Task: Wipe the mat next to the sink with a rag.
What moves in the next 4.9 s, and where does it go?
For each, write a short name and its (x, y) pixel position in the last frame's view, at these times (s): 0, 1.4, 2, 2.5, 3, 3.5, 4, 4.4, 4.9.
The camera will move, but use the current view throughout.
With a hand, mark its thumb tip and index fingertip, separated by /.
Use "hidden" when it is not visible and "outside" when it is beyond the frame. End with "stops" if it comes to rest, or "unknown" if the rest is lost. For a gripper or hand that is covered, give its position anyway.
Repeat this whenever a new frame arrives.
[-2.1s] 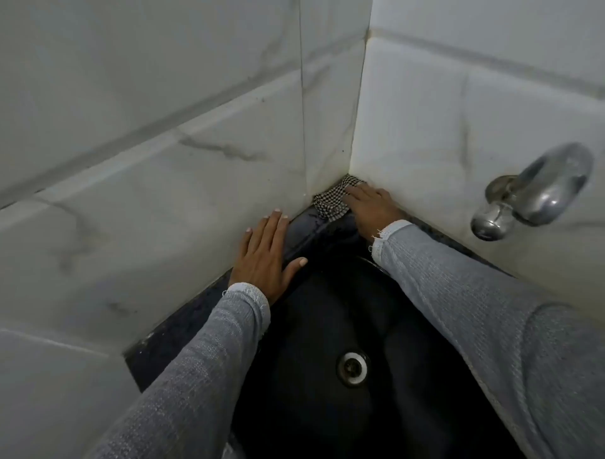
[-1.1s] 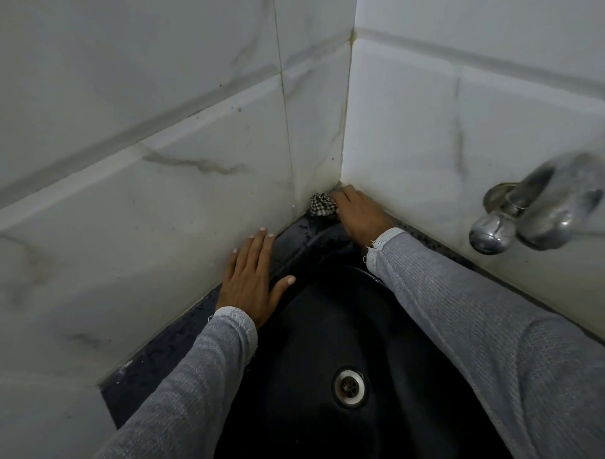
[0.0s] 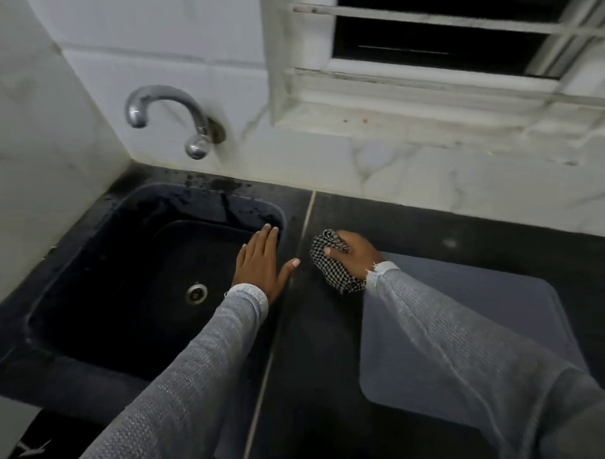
black and white checkered rag: (335, 263) (577, 289) (542, 293) (543, 298) (543, 301) (538, 299) (521, 296) (489, 288) (481, 287)
left hand: (295, 257)/(273, 226) (498, 391)/(480, 314) (487, 390)/(472, 310) stops
right hand: (323, 249)/(328, 245) (581, 288)/(571, 284) (554, 303)/(539, 282) (554, 310)/(537, 284) (544, 310)/(525, 300) (547, 308)/(521, 285) (523, 303)/(501, 291) (500, 293)/(477, 270) (493, 291)/(468, 270)

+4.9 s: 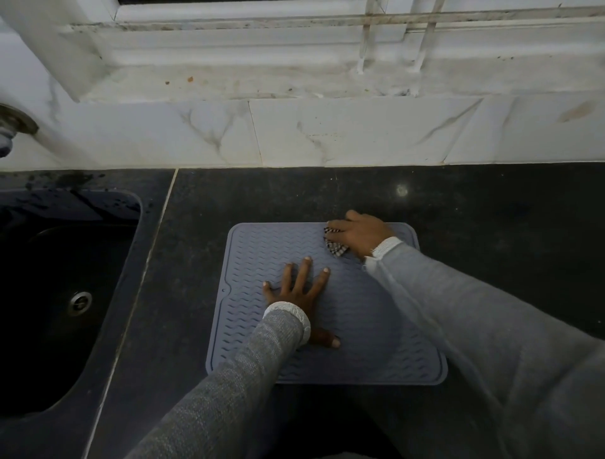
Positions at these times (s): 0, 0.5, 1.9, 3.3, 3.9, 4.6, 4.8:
black and white checkered rag: (337, 242) (336, 240) (356, 245) (308, 245) (349, 244) (333, 245) (297, 241)
left hand: (337, 345)/(326, 267) (340, 344)/(328, 267) (339, 344)/(328, 267) (340, 342)/(327, 268) (327, 341)/(317, 268) stops
right hand: (347, 245)/(324, 228) (346, 248)/(324, 229) (360, 252)/(340, 234) (322, 253)/(297, 233) (358, 256)/(334, 235) (344, 254)/(317, 234) (306, 248)/(285, 228)

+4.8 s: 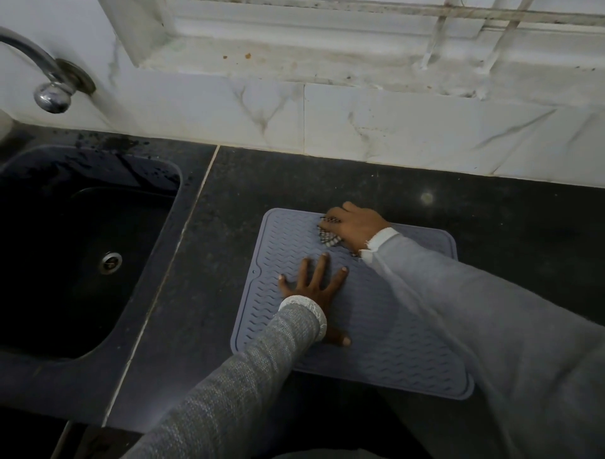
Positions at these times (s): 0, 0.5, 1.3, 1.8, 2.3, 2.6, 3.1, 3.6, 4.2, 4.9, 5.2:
black and white checkered rag: (331, 233) (343, 232) (328, 239) (328, 236) (308, 237) (351, 242) (347, 239) (325, 239) (332, 240) (310, 231) (297, 236)
left hand: (346, 341)/(345, 266) (346, 341)/(345, 266) (347, 339)/(344, 265) (347, 340)/(345, 266) (348, 339)/(344, 266) (346, 340)/(344, 266) (325, 338)/(328, 265) stops
right hand: (340, 241)/(320, 218) (350, 240)/(328, 219) (341, 247)/(317, 224) (341, 244)/(316, 224) (316, 241)/(297, 221) (362, 253)/(338, 230) (358, 251)/(333, 229) (336, 248)/(309, 227) (345, 251)/(315, 227) (315, 235)/(296, 218) (298, 239)/(283, 221)

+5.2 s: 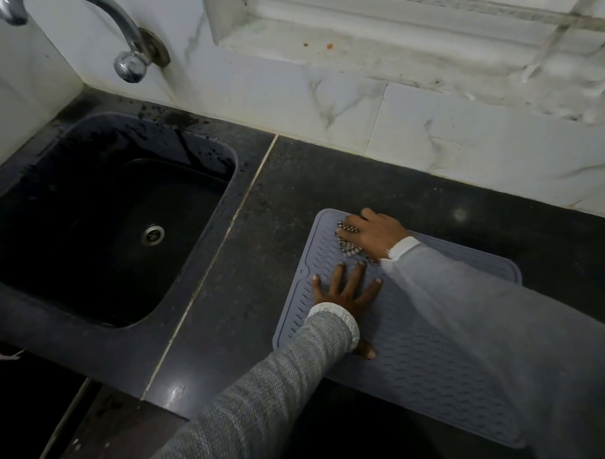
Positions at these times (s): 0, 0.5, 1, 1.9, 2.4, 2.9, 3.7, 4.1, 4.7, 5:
black and white checkered rag: (351, 241) (326, 231) (321, 235) (314, 250) (330, 251) (337, 260) (334, 268) (357, 260) (368, 274) (410, 285)
left hand: (371, 352)/(378, 276) (370, 352)/(376, 277) (370, 352)/(376, 278) (372, 354)/(378, 293) stops
right hand: (352, 245)/(338, 224) (337, 239)/(317, 217) (331, 241)/(311, 223) (330, 256)/(303, 234) (331, 260)/(316, 239) (335, 265)/(324, 246) (328, 270)/(319, 251) (362, 264)/(342, 246) (372, 278)/(355, 256) (419, 293)/(393, 272)

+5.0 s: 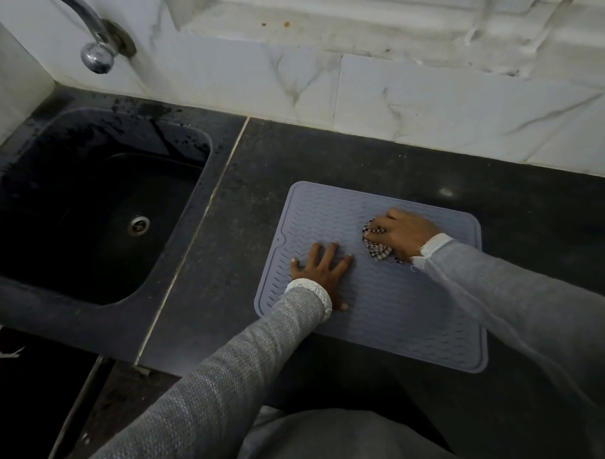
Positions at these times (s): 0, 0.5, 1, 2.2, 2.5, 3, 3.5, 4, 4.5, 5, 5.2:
black and white checkered rag: (378, 242) (374, 246) (380, 247) (388, 247) (410, 256) (403, 255) (398, 254) (402, 255) (415, 255) (439, 263) (457, 272)
left hand: (346, 306)/(351, 252) (345, 307)/(350, 252) (344, 307)/(350, 253) (368, 316)/(376, 255) stops
right hand: (386, 249)/(362, 232) (382, 251)/(360, 234) (387, 254)/(364, 238) (397, 251)/(380, 231) (419, 262)/(397, 243) (409, 261)/(389, 241) (408, 261)/(385, 241) (411, 260)/(390, 239) (423, 264)/(403, 241) (450, 273)/(428, 249) (466, 274)/(444, 257)

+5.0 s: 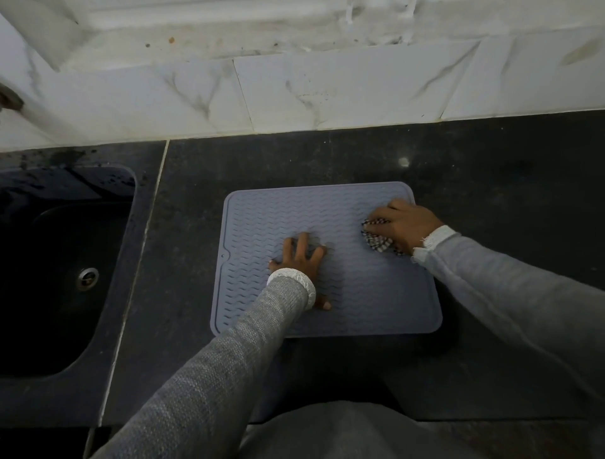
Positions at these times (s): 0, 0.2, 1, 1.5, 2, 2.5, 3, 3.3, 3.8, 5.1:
black and white checkered rag: (379, 237) (398, 240) (418, 240) (363, 252) (388, 248) (406, 253) (414, 256) (360, 257) (367, 254) (343, 264)
left hand: (326, 307)/(323, 246) (325, 308)/(322, 247) (326, 307)/(323, 245) (328, 306)/(331, 254) (328, 307)/(331, 256) (328, 307)/(330, 255) (327, 306)/(330, 255) (327, 307)/(330, 256) (327, 307)/(330, 256) (301, 308)/(287, 260)
right hand: (391, 243)/(366, 226) (405, 241)/(383, 230) (454, 266)/(419, 243) (376, 253)/(349, 237) (401, 261)/(379, 244) (427, 269)/(401, 251) (432, 270)/(403, 252) (371, 262)/(346, 246) (382, 266)/(357, 250) (343, 261)/(327, 249)

